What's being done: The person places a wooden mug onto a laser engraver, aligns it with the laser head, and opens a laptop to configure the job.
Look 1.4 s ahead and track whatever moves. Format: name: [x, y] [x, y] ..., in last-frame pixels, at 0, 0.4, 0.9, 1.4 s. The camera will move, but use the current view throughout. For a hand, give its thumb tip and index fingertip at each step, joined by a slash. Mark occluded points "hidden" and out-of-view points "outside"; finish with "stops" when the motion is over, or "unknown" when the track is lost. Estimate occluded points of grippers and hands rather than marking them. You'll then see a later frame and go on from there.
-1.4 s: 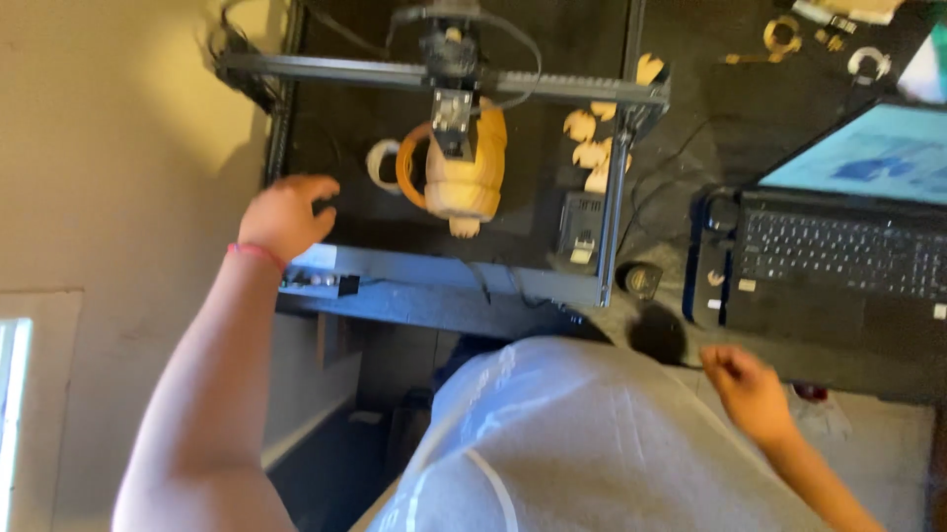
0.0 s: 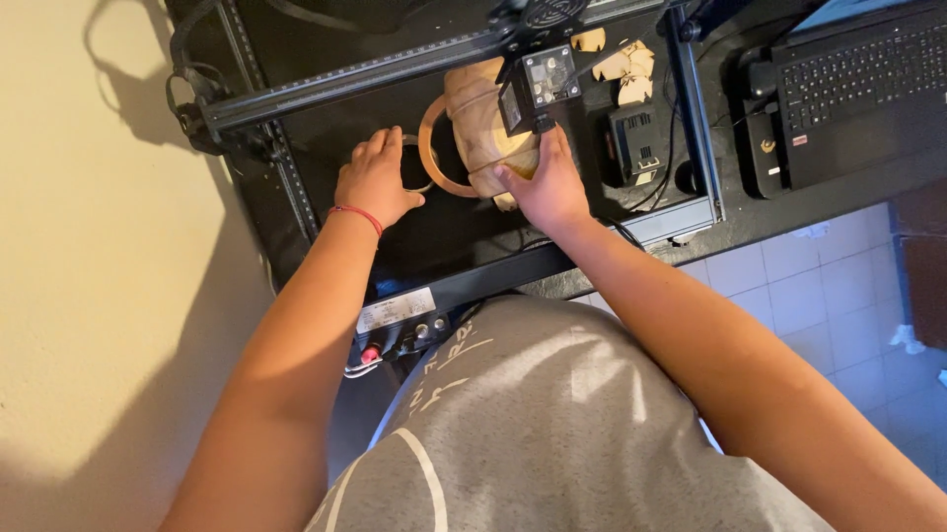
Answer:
left hand: [421, 201]/[394, 131] [416, 197]/[395, 134] [413, 198]/[385, 143] [410, 198]/[381, 146]

